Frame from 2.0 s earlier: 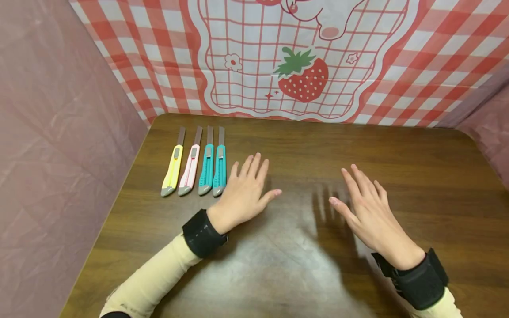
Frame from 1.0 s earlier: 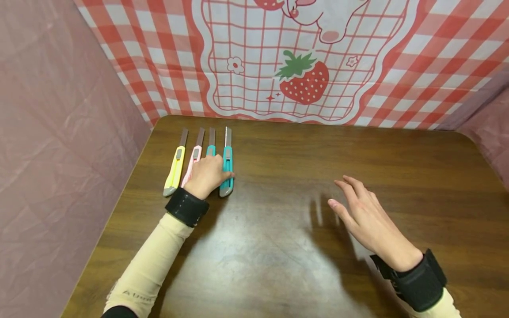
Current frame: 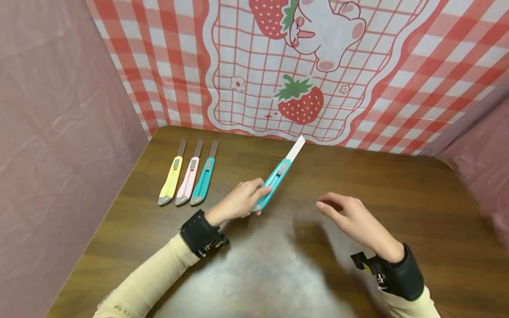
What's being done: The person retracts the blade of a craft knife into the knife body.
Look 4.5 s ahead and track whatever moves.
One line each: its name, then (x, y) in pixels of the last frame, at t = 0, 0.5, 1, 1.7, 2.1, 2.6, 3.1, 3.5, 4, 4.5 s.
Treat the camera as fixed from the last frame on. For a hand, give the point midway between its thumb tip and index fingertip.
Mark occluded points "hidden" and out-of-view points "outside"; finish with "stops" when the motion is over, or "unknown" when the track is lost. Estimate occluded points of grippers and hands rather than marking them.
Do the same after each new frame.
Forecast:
teal craft knife: (275, 179) (303, 187) (326, 185) (321, 182) (322, 185) (321, 184) (320, 179) (319, 181) (317, 181) (316, 176)
left hand: (272, 194) (299, 208) (318, 215) (313, 212) (315, 214) (314, 213) (313, 205) (313, 208) (312, 209) (310, 203)
right hand: (319, 204) (314, 174) (332, 171) (329, 171) (329, 171) (326, 173) (327, 171) (324, 172) (321, 176) (320, 172)

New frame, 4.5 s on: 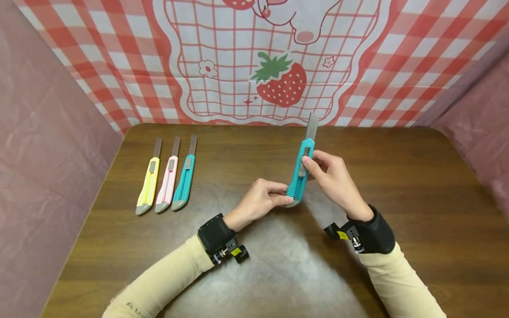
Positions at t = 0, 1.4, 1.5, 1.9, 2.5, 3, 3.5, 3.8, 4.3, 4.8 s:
teal craft knife: (301, 169) (305, 168) (304, 168) (303, 169) (302, 164) (301, 162) (301, 164) (300, 165) (303, 160) (303, 156)

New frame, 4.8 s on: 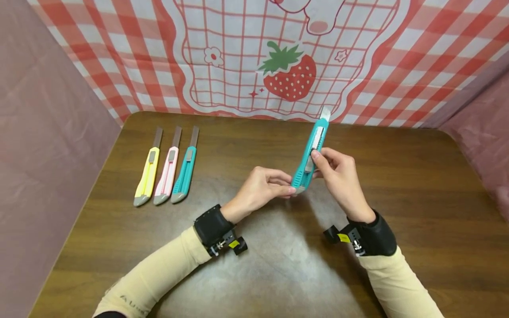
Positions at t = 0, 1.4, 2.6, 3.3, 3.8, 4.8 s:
right hand: (314, 155) (307, 161) (305, 166) (304, 168) (302, 168) (322, 166)

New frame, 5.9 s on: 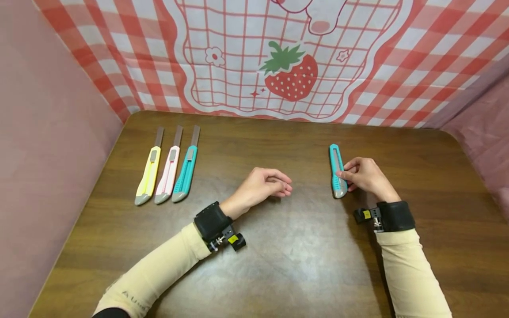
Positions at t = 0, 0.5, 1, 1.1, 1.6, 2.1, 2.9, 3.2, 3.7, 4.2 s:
teal craft knife: (187, 170) (187, 170) (187, 170) (187, 170) (187, 170) (190, 169) (200, 171) (205, 163) (217, 154) (244, 156)
left hand: (292, 184) (293, 184) (289, 177) (284, 170) (212, 144) (198, 155) (210, 160) (213, 155) (230, 141) (256, 145)
right hand: (344, 173) (344, 173) (346, 171) (346, 170) (346, 169) (346, 168) (347, 168) (347, 168) (352, 164) (312, 149)

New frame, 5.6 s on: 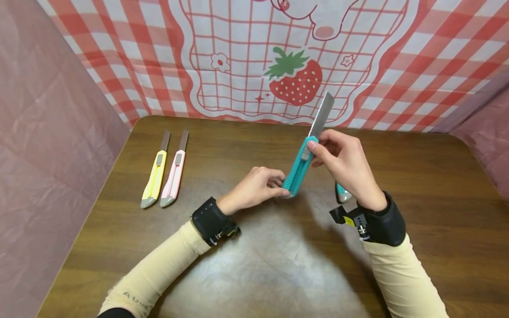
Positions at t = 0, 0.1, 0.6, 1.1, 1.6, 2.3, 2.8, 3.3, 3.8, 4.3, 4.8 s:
left hand: (293, 190) (293, 191) (296, 194) (297, 196) (297, 198) (298, 200) (299, 200) (299, 200) (299, 199) (299, 198) (301, 193)

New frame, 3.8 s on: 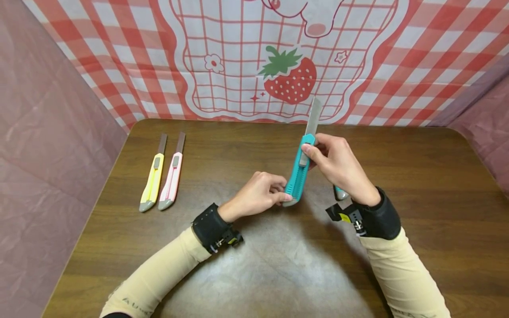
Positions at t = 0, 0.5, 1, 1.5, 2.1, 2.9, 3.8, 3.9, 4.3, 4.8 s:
teal craft knife: (301, 166) (301, 165) (301, 160) (302, 159) (302, 159) (301, 159) (299, 155) stops
left hand: (295, 197) (296, 196) (297, 192) (299, 190) (298, 189) (298, 187) (295, 183) stops

